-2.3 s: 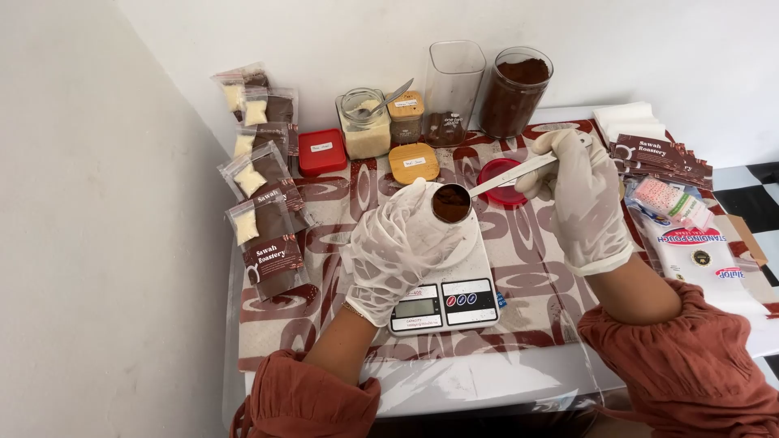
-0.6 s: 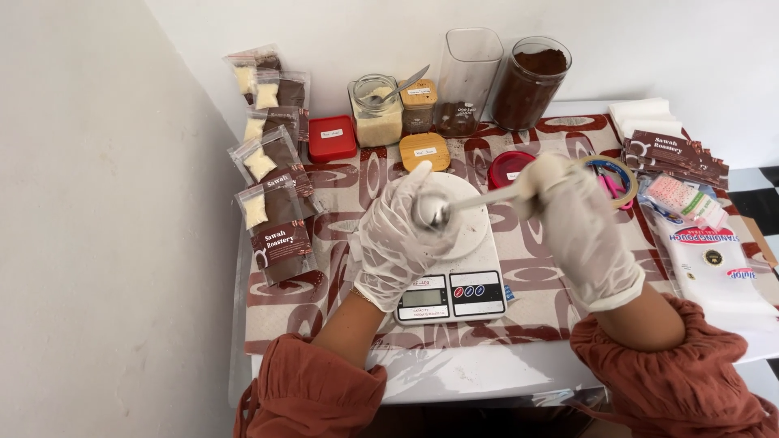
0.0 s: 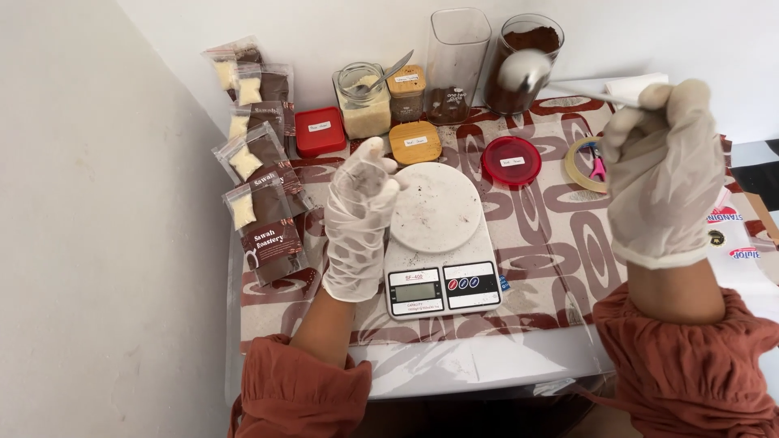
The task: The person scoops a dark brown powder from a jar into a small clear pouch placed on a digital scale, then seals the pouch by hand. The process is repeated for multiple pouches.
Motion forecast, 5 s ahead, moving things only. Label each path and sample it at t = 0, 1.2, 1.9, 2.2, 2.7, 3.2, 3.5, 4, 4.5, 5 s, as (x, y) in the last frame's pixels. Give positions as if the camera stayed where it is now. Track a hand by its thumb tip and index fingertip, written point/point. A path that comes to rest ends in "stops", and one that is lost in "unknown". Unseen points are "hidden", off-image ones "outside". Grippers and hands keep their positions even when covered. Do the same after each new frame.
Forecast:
long-handled metal measuring scoop: (572, 89) (564, 32) (579, 26) (565, 50) (498, 172) (434, 201) (438, 202) (502, 141) (590, 38) (577, 43)
small clear plastic pouch: (371, 189) (421, 208) (428, 206) (426, 201) (420, 212) (412, 212) (401, 213) (393, 209) (400, 205) (454, 221)
left hand: (373, 186)/(377, 141) (452, 227)/(414, 164) (441, 202)/(405, 148) (447, 207)/(405, 149) (450, 218)/(405, 163) (450, 216)/(399, 164) (429, 209)/(392, 161) (423, 211)/(383, 154) (416, 218)/(387, 160) (481, 242)/(437, 171)
right hand: (689, 87)/(648, 102) outside/(600, 13) (647, 22)/(624, 20) (636, 37)/(630, 43) (580, 118)/(564, 145) (457, 173)/(435, 195) (510, 164)/(486, 199) (599, 97)/(595, 118) (659, 23)/(616, 32) (590, 17)/(580, 30)

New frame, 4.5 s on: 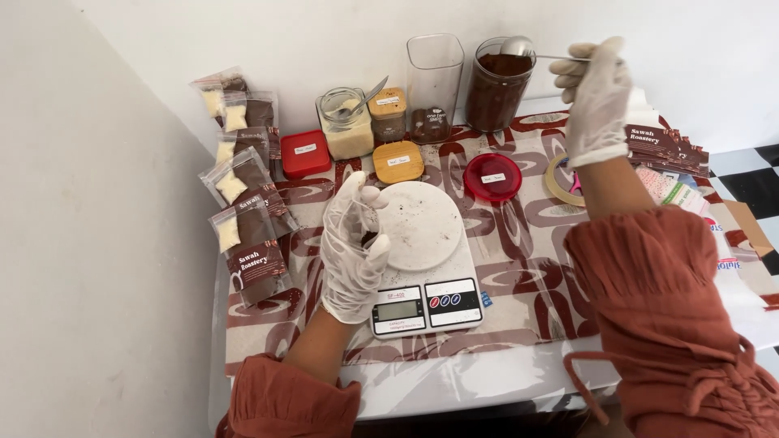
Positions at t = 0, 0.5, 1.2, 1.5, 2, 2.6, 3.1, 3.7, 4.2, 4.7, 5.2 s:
long-handled metal measuring scoop: (550, 56) (540, 61) (535, 70) stops
small clear plastic pouch: (368, 221) (419, 236) (451, 236) (437, 241) (412, 210) (382, 182) (386, 167) (393, 152) (428, 148) (472, 111) (449, 151)
left hand: (382, 234)/(354, 178) (445, 256)/(402, 188) (450, 216)/(385, 169) (443, 221)/(374, 169) (440, 216)/(388, 151) (375, 145)/(366, 105) (344, 99)/(381, 88) (348, 109)/(380, 92) (411, 109)/(423, 85) (430, 119)/(398, 97) (406, 210)/(404, 205)
right hand: (614, 40)/(575, 49) (553, 35)/(545, 48) (533, 67)/(533, 71) (513, 85)/(545, 78) (498, 94)/(536, 80) (548, 82)/(567, 69) (436, 220)/(430, 163) (426, 179)/(422, 156) (409, 206)/(398, 164) (436, 165)/(424, 123) (425, 183)/(405, 144)

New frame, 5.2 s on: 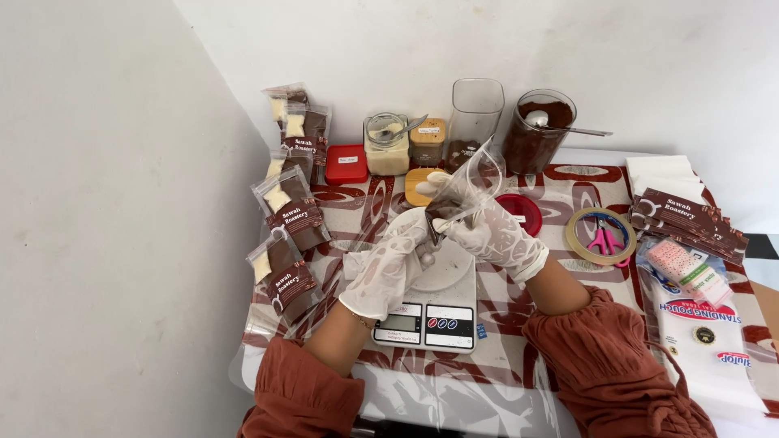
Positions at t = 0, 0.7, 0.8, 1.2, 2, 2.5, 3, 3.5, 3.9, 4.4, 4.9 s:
long-handled metal measuring scoop: (567, 128) (567, 128) (567, 128) (567, 128) (567, 128) (567, 128) (567, 128) (567, 128) (567, 128) (567, 128) (563, 111)
small clear plastic pouch: (466, 192) (475, 193) (475, 196) (465, 203) (450, 215) (432, 214) (437, 220) (438, 231) (438, 237) (433, 230) (435, 230)
left hand: (422, 234)/(422, 228) (417, 242)/(426, 228) (422, 235)/(430, 221) (426, 235)/(437, 224) (421, 239)/(402, 205) (436, 247)/(400, 191) (451, 269)/(423, 196) (453, 250)/(442, 214) (441, 275)/(440, 269) (450, 243)/(438, 212) (450, 251)/(431, 220)
right hand: (439, 217)/(429, 178) (455, 198)/(455, 184) (446, 202)/(444, 171) (433, 218)/(440, 168) (434, 230)/(419, 187) (421, 257)/(444, 166) (464, 234)/(442, 219) (460, 210)/(469, 220) (455, 212)/(445, 200) (576, 118)/(597, 101) (583, 87)/(574, 93)

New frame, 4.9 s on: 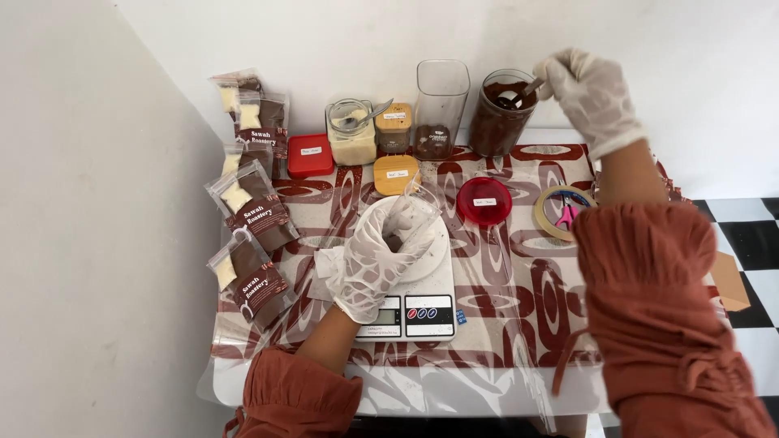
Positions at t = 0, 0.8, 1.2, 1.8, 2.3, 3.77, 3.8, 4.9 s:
long-handled metal measuring scoop: (527, 91) (545, 89) (528, 129) (466, 185) (435, 213) (582, 89) (581, 84) (529, 88)
small clear plastic pouch: (408, 220) (409, 227) (409, 224) (412, 225) (400, 218) (392, 224) (395, 225) (424, 240)
left hand: (425, 242)/(403, 211) (428, 243)/(400, 203) (426, 241)/(398, 202) (427, 255)/(399, 206) (420, 240)/(391, 199) (412, 242)/(406, 194) (413, 241)/(408, 192) (374, 248)/(371, 211)
right hand: (547, 66)/(538, 73) (601, 80)/(595, 84) (593, 111)/(587, 122) (526, 140)/(502, 152) (491, 187)/(478, 202) (672, 58)/(622, 76) (668, 54)/(621, 71) (579, 76)/(556, 73)

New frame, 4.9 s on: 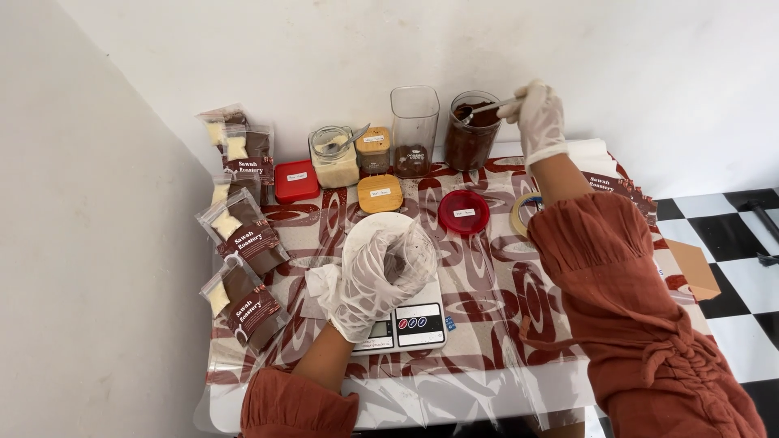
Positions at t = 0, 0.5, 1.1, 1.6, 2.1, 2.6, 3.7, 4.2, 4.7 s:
long-handled metal measuring scoop: (489, 107) (512, 108) (463, 184) (408, 241) (412, 245) (424, 251) (484, 120) (500, 113) (507, 116)
small clear plastic pouch: (405, 254) (395, 244) (394, 238) (390, 249) (386, 248) (387, 257) (372, 248) (381, 249) (389, 253)
left hand: (358, 265)/(353, 230) (346, 268)/(338, 234) (414, 253)/(387, 215) (428, 263)/(385, 214) (405, 256)/(365, 215) (393, 250)/(363, 221) (395, 260)/(362, 213) (401, 266)/(361, 208) (401, 265)/(373, 215)
right hand: (532, 95)/(512, 93) (556, 103)/(544, 104) (528, 143)/(499, 157) (446, 219)/(430, 231) (452, 241)/(440, 252) (464, 228)/(446, 254) (484, 90)/(472, 102) (551, 98)/(534, 101) (555, 92)/(533, 100)

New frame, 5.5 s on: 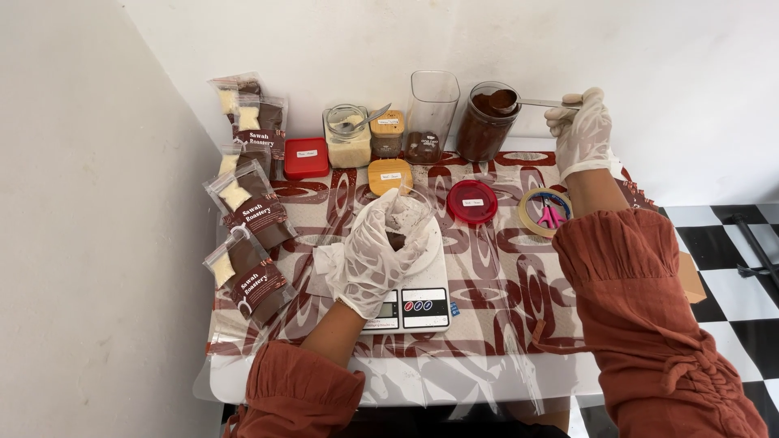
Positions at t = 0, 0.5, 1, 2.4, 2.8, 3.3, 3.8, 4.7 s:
long-handled metal measuring scoop: (537, 103) (499, 161) (452, 203) (489, 182) (486, 197) (488, 207) (488, 211) (508, 196)
small clear plastic pouch: (405, 226) (410, 226) (412, 234) (417, 236) (398, 220) (413, 206) (428, 208) (409, 242)
left hand: (417, 240)/(388, 192) (426, 241)/(387, 198) (429, 244)/(391, 203) (427, 232)/(418, 198) (416, 235)/(401, 191) (433, 223)/(401, 175) (455, 225)/(413, 179) (367, 205)/(424, 189)
right hand: (592, 92)/(567, 98) (540, 152)/(550, 137) (503, 169)/(477, 177) (566, 159)/(533, 173) (540, 200)/(519, 200) (532, 213)/(506, 213) (535, 217)/(504, 213) (559, 203)/(528, 199)

